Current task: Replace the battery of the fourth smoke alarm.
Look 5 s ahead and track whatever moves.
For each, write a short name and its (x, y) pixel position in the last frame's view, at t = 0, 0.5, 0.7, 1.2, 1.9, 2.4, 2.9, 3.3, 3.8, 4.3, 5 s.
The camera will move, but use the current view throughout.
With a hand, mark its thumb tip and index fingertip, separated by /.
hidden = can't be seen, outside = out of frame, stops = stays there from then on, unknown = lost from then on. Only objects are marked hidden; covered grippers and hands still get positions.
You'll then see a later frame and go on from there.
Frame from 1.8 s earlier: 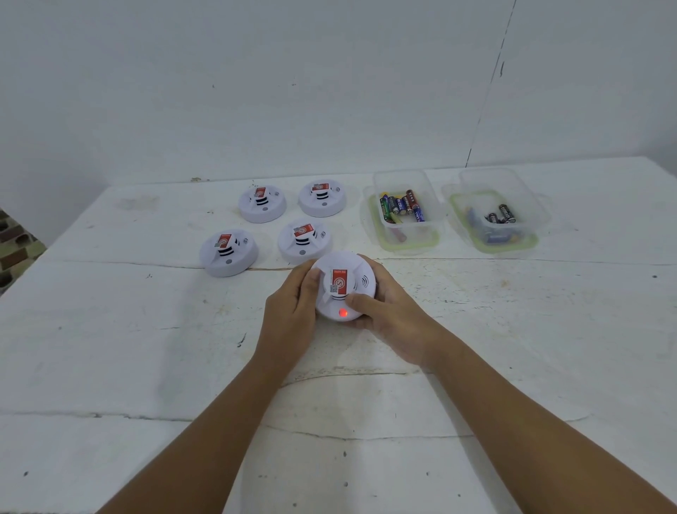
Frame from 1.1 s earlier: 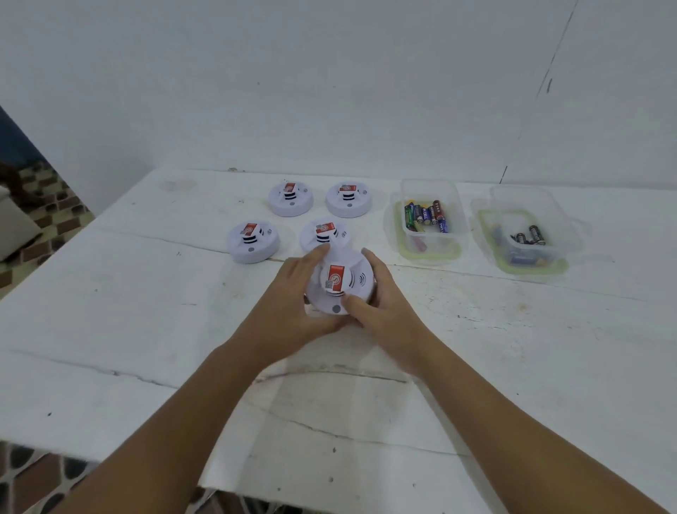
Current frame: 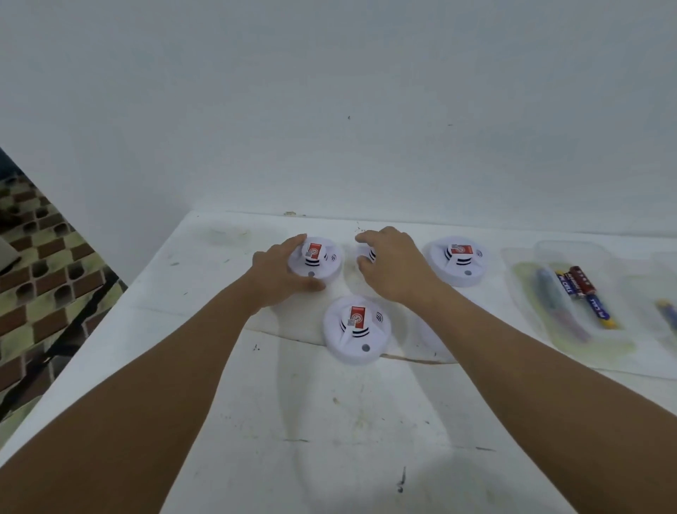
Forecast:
white round smoke alarm: (367, 254) (368, 256) (367, 257) (374, 239) (468, 326) (538, 447) (530, 424) (526, 411) (549, 431) (543, 428) (533, 427)
white plastic mounting plate: hidden hidden hidden hidden (531, 362) (642, 511) (625, 481) (662, 483) outside (667, 491) outside
left hand: (328, 283)/(306, 236) (321, 285)/(299, 237) (324, 288)/(298, 238) (316, 249)/(304, 217) (464, 314)/(456, 337) (537, 394)/(579, 403) (518, 374)/(572, 404) (542, 382)/(550, 382) (611, 441)/(565, 378) (598, 431)/(566, 383) (583, 420)/(556, 381)
right hand: (364, 258)/(360, 239) (367, 277)/(366, 246) (364, 281)/(368, 249) (363, 243)/(367, 231) (531, 295)/(481, 294) (604, 404)/(553, 398) (561, 480)/(566, 403) (596, 467)/(584, 397) (609, 480)/(594, 412) (590, 476)/(586, 414) (596, 475)/(598, 418)

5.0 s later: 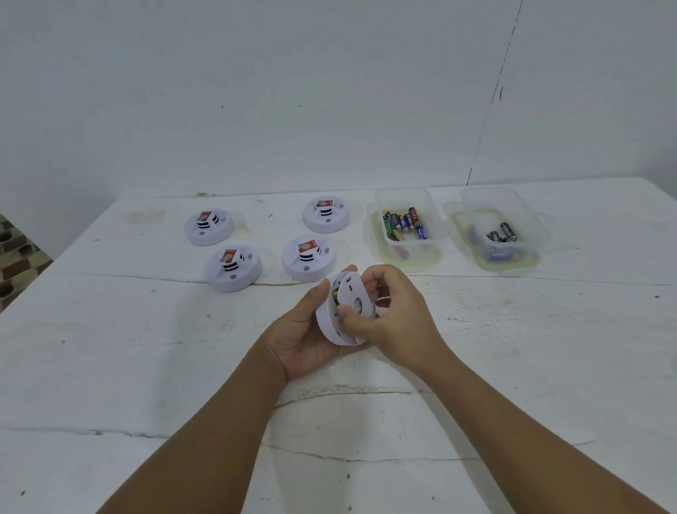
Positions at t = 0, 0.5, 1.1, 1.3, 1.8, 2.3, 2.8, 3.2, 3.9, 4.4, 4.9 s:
white round smoke alarm: (341, 309) (317, 296) (320, 298) (323, 300) (323, 300) (321, 301) (322, 300) (326, 300) (321, 299) stops
white plastic mounting plate: (357, 303) (374, 297) (368, 300) (400, 325) stops
blue and yellow battery: hidden (313, 285) (316, 289) (326, 289) (325, 286) (324, 288) (327, 284) (349, 269) hidden hidden hidden
blue and yellow battery: hidden (308, 277) (311, 280) (320, 281) stops
left hand: (342, 284)/(361, 278) (304, 265)/(334, 260) (309, 263)/(332, 257) (317, 269)/(341, 268) (316, 268)/(339, 263) (315, 270)/(340, 264) stops
right hand: (340, 314)/(359, 286) (361, 300)/(377, 278) (348, 287)/(359, 277) (319, 299)/(332, 279) (315, 290)/(334, 279) (314, 297)/(337, 280) (315, 293)/(337, 279) (352, 265)/(356, 253) (312, 279)/(332, 270) (310, 282)/(327, 285) (316, 285)/(331, 288)

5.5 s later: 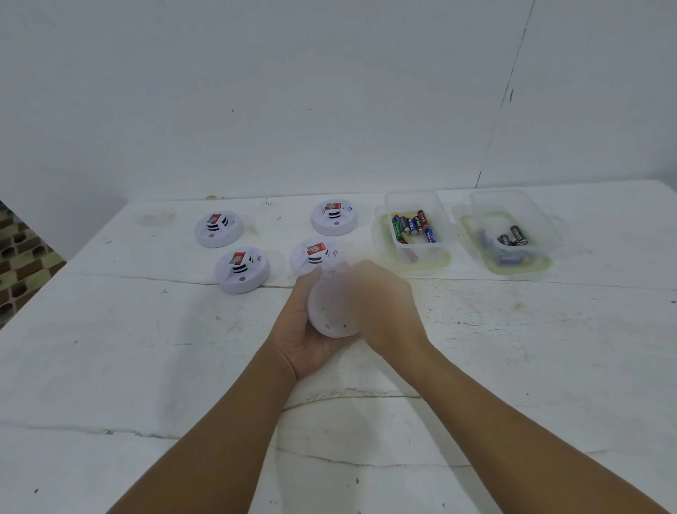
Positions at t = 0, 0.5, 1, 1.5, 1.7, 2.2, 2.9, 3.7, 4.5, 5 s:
white round smoke alarm: (335, 302) (394, 265) (465, 246) (449, 255) (435, 256) (382, 277) (374, 277) (373, 275) (378, 284) (381, 280)
blue and yellow battery: (389, 256) (440, 235) (482, 229) (516, 225) hidden hidden hidden hidden hidden hidden
left hand: (323, 270)/(347, 267) (392, 232)/(408, 231) (471, 209)/(481, 216) (442, 220)/(463, 223) (428, 222)/(451, 226) (373, 240)/(396, 245) (361, 243)/(390, 250) (363, 240)/(392, 249) (368, 250)/(403, 259) (378, 249)/(403, 255)
right hand: (350, 274)/(354, 294) (461, 230)/(458, 260) (522, 219)/(508, 228) (520, 232)/(532, 184) (508, 227)/(536, 184) (446, 230)/(439, 221) (444, 223)/(438, 220) (417, 228)/(432, 224) (398, 264)/(401, 260) (402, 266)/(412, 259)

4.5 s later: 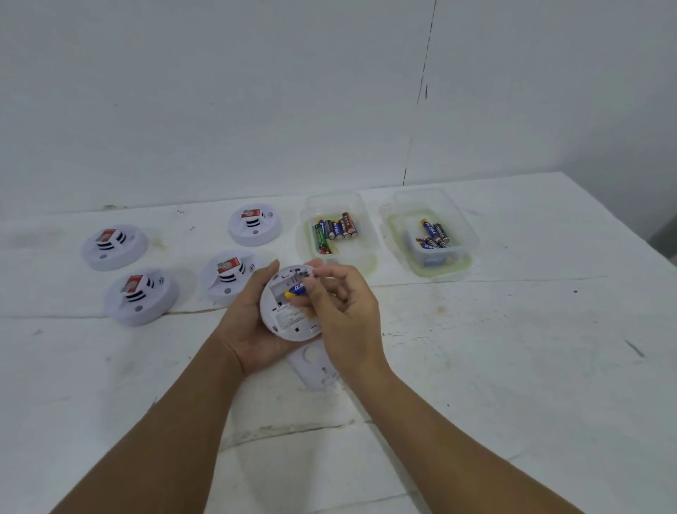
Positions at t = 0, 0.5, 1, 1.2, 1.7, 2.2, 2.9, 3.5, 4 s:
blue and yellow battery: (297, 289) (309, 281) (287, 279) (288, 279) (303, 265) (298, 271) (297, 286) stops
right hand: (311, 280)/(315, 276) (318, 281)/(329, 272) (300, 274)/(306, 270) (303, 273)/(308, 262) (300, 272)/(305, 246) (309, 272)/(307, 269) (314, 279)/(317, 276) (315, 287)/(314, 271) (322, 280)/(314, 277)

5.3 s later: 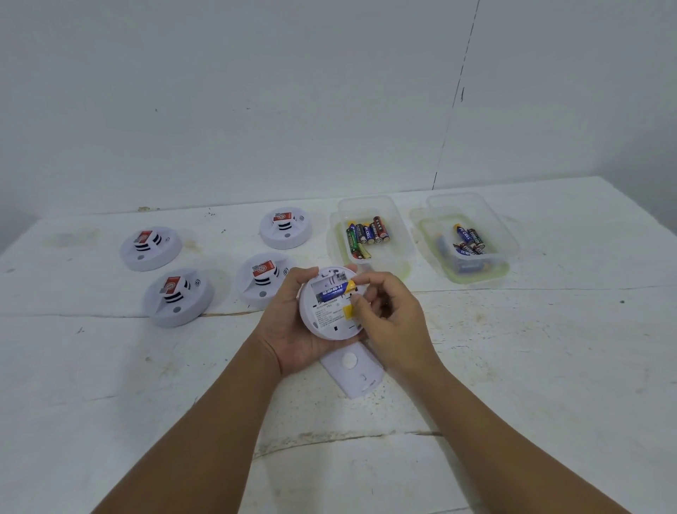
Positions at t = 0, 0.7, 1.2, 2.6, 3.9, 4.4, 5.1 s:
blue and yellow battery: (335, 291) (338, 291) (336, 292) (327, 300) (320, 291) stops
left hand: (325, 275)/(360, 275) (325, 276)/(356, 275) (326, 278)/(361, 281) (321, 271)/(356, 281) (309, 261)/(345, 269) (315, 262)/(351, 273) (315, 262)/(350, 274)
right hand: (353, 295)/(354, 281) (353, 289)/(354, 300) (349, 292)/(355, 269) (347, 299)/(346, 293) (380, 226)/(363, 227) (368, 226)/(354, 230) (366, 234)/(349, 234)

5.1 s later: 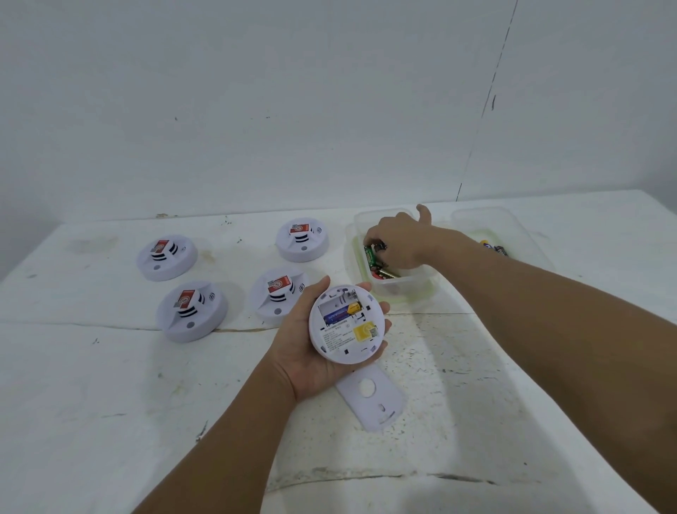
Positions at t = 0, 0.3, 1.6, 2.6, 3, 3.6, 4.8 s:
blue and yellow battery: hidden (378, 250) (342, 243) (332, 313) (339, 312) (341, 308) (349, 315)
left hand: (333, 281)/(369, 294) (330, 282)/(370, 298) (335, 281)/(370, 295) (338, 284)/(372, 305) stops
right hand: (385, 249)/(367, 248) (384, 259)/(360, 244) (356, 230)/(352, 224) (322, 319)/(323, 300) (324, 315)/(328, 291) (332, 322)/(368, 286) (328, 312)/(333, 314)

